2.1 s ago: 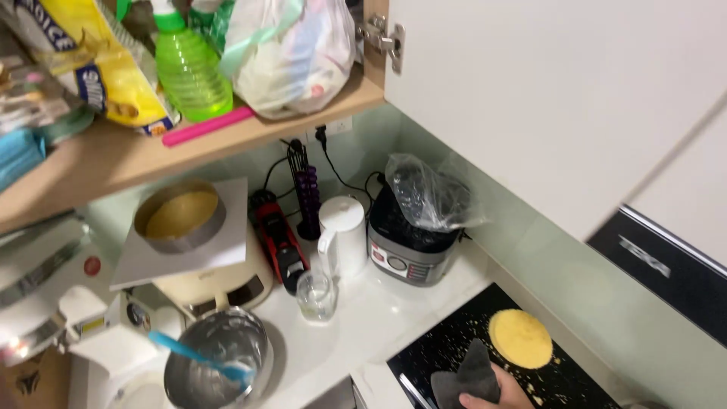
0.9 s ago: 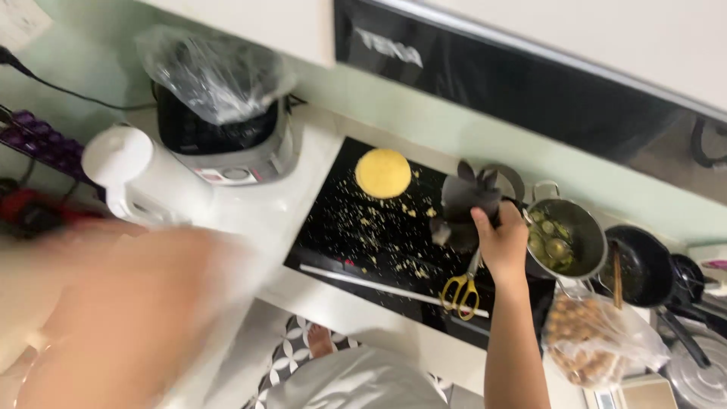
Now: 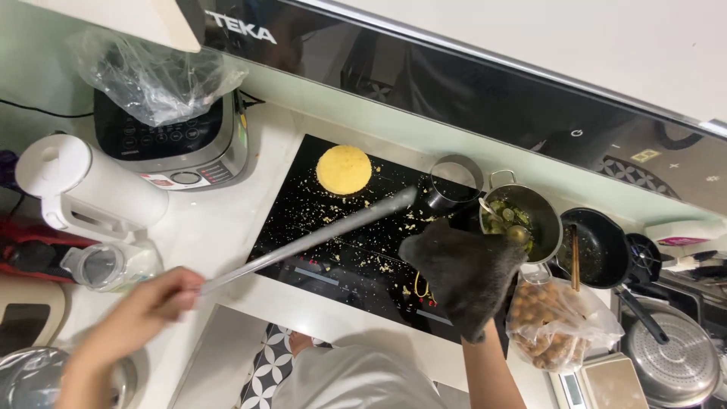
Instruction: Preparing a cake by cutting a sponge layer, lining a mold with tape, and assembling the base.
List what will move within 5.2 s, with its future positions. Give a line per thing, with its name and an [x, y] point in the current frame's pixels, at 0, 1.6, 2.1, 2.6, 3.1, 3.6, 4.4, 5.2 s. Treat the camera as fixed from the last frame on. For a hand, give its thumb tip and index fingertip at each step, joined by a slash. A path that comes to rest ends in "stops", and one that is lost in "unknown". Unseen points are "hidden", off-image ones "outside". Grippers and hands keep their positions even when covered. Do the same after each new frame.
dark gray cloth: [463, 273] [341, 244] [367, 311] [434, 305] [510, 339] [476, 231] [466, 200] [472, 275]
metal cake ring mold: [453, 184] [453, 184] [453, 184] [453, 184] [465, 207] [451, 253] [450, 227] hidden
right hand: [476, 244]/[437, 229] [353, 206]/[348, 208] [383, 275]/[371, 277] [471, 294]/[440, 280] [535, 350]/[501, 314] [470, 247]/[479, 227] [473, 227]/[472, 211] unknown

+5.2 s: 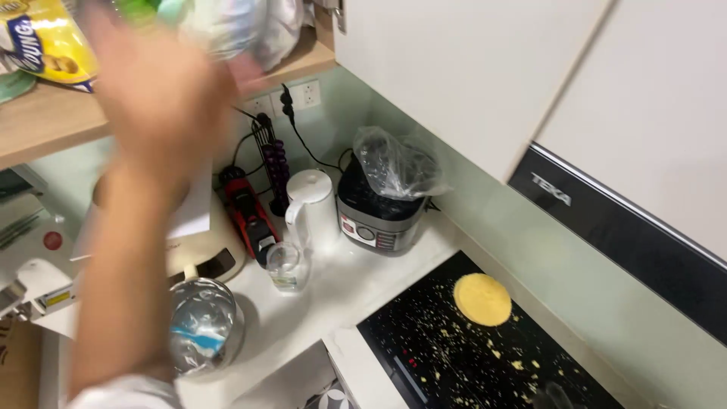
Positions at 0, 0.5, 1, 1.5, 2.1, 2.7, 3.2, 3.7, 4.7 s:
dark gray cloth: outside outside outside [474, 400] [337, 256] [372, 295] [388, 267] [420, 244] [396, 286]
black and silver rice cooker: [383, 207] [383, 207] [383, 207] [383, 207] [389, 216] [370, 210] [348, 221] stops

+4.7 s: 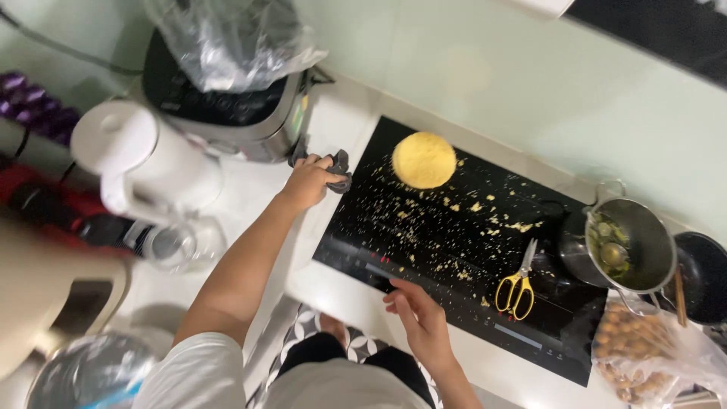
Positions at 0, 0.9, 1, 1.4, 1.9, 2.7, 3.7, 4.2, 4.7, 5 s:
dark gray cloth: [329, 168] [258, 231] [262, 237] [270, 226] [283, 249] [337, 344] outside outside [696, 401] [529, 317]
left hand: [320, 188]/[345, 181] [268, 246]/[262, 222] [272, 252]/[265, 228] [269, 223]/[262, 202] [288, 255]/[294, 233] [339, 358]/[348, 337] outside outside [717, 408]/[689, 378] [536, 325]/[516, 311]
right hand: [398, 299]/[393, 284] [294, 343]/[284, 358] [293, 324]/[278, 335] [297, 296]/[275, 298] [308, 281]/[288, 281] [355, 322]/[340, 322] outside outside outside [543, 316]/[549, 301]

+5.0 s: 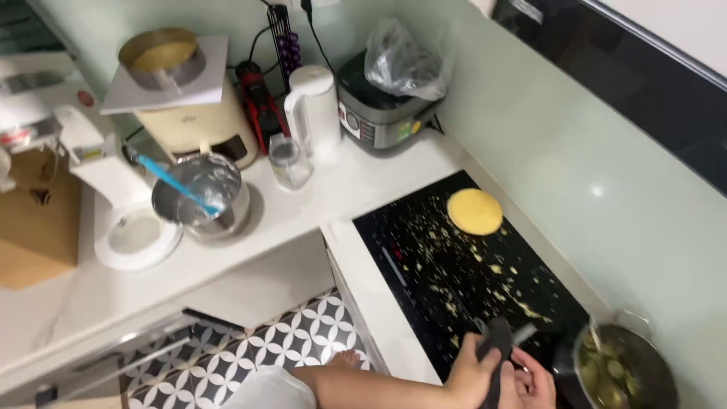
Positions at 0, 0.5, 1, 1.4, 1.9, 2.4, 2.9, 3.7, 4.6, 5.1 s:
dark gray cloth: [495, 352] [489, 373] [479, 374] hidden hidden hidden hidden [479, 356] [536, 336] [545, 240]
round yellow sponge cake layer: [475, 211] [475, 211] [475, 211] [478, 226] [485, 221] [493, 138] [418, 59] hidden [400, 67] [400, 67]
yellow-handled scissors: [520, 336] [520, 336] [520, 336] [520, 336] [520, 336] [520, 336] [520, 336] [520, 336] [527, 286] [440, 269]
left hand: [497, 347]/[486, 336] [485, 379]/[488, 345] [446, 213]/[446, 215] [477, 213]/[458, 202] [480, 214]/[474, 207] [491, 117]/[484, 115] [415, 57]/[406, 55] [464, 246]/[467, 246] [510, 293]/[525, 278] [429, 283]/[434, 265]
right hand: [509, 360]/[521, 351] [501, 367]/[514, 358] [502, 246]/[508, 244] [493, 230]/[504, 235] [499, 223]/[504, 225] [512, 133]/[517, 132] [445, 53]/[448, 47] [481, 296]/[516, 287] [565, 343]/[558, 319] [569, 261]/[587, 256]

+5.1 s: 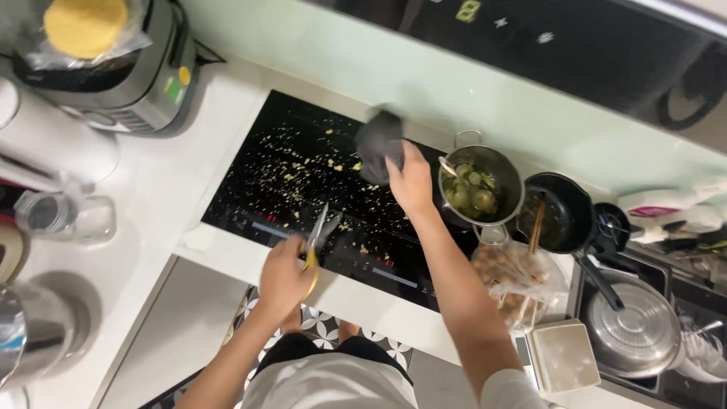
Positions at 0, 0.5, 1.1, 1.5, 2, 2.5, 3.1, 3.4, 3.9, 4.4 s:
dark gray cloth: [381, 145] [409, 129] [415, 177] [493, 272] outside outside [603, 237] [373, 196] [321, 142] [360, 155]
yellow-handled scissors: [311, 250] [320, 317] [314, 321] [390, 388] [700, 226] [696, 211] [680, 231] stops
left hand: [313, 266]/[305, 247] [322, 333]/[330, 323] [313, 324]/[316, 309] [376, 398]/[379, 367] [666, 240]/[667, 237] [642, 225]/[639, 223] [602, 284]/[595, 235] [368, 209]/[359, 160] [300, 171]/[301, 125] [342, 167]/[333, 156]
right hand: [407, 152]/[418, 138] [415, 146]/[432, 120] [434, 172]/[422, 163] [527, 268]/[514, 252] outside outside [594, 262]/[605, 246] [392, 207]/[389, 161] [346, 116]/[340, 88] [367, 142]/[377, 133]

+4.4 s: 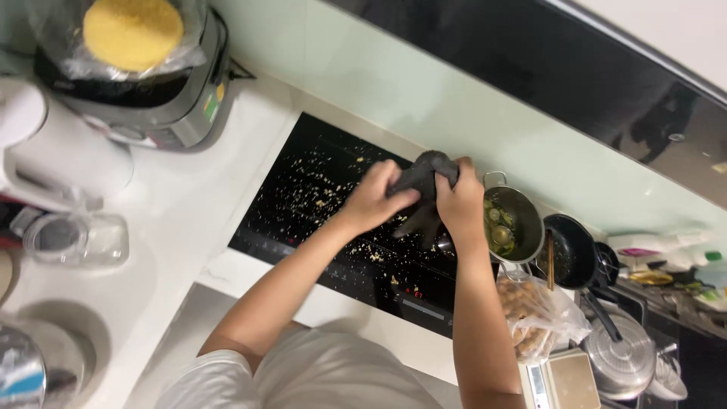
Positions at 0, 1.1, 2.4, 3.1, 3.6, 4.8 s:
dark gray cloth: [423, 187] [353, 232] [374, 251] [306, 192] [366, 203] [353, 219]
left hand: [406, 197]/[395, 183] [346, 243]/[343, 217] [376, 238]/[395, 219] [307, 171]/[290, 155] [411, 166]/[406, 143] [360, 216]/[377, 198]
right hand: [432, 176]/[442, 168] [439, 274]/[429, 261] [518, 283]/[506, 284] [525, 282]/[515, 273] [525, 322]/[511, 305] [435, 290]/[437, 280]

